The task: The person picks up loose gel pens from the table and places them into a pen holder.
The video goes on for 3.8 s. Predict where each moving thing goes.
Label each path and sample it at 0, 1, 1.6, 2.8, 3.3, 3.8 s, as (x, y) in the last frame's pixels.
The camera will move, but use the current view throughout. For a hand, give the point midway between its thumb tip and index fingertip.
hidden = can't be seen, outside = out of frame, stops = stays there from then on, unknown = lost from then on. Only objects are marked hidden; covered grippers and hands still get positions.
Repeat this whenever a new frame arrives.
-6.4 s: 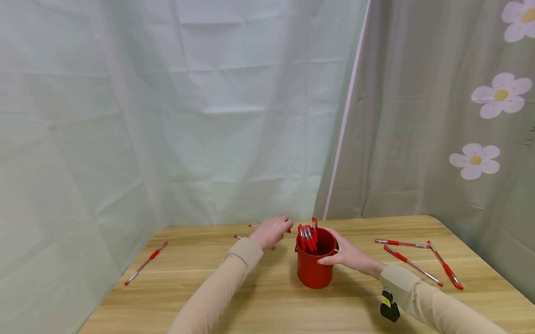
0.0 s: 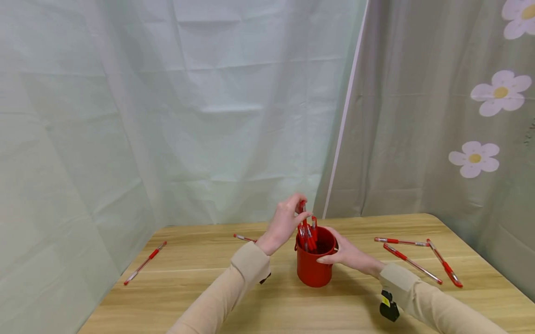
red gel pen: (304, 221) (306, 229) (307, 233) stops
left hand: (301, 210) (299, 219) (301, 225) (302, 229) (301, 226) (288, 212)

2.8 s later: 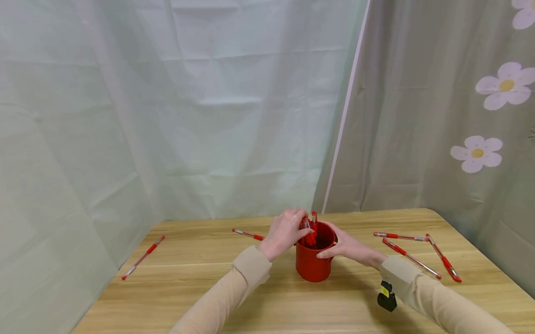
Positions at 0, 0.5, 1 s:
left hand: (301, 225) (300, 222) (287, 208)

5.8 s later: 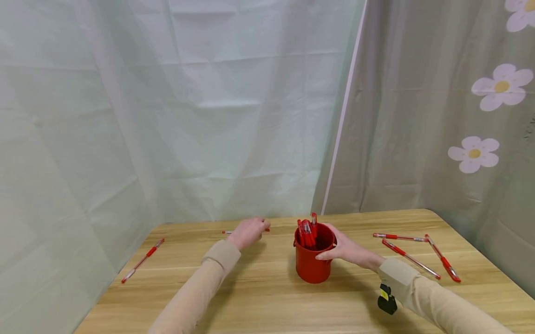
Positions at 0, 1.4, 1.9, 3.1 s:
red gel pen: (247, 231) (253, 216) (256, 213) (273, 206)
left hand: (254, 232) (255, 215) (258, 212) (277, 205)

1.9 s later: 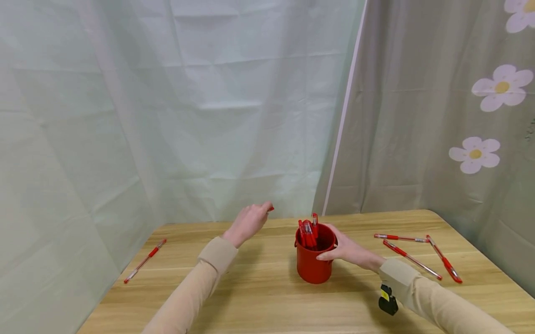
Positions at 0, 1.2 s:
red gel pen: (257, 213) (274, 206)
left hand: (259, 213) (277, 205)

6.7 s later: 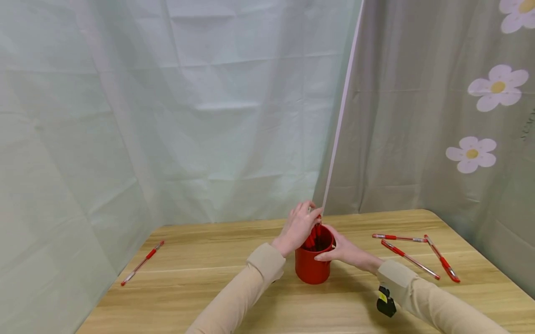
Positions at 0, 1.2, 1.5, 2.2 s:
left hand: (314, 216) (289, 210) (272, 207) (240, 212)

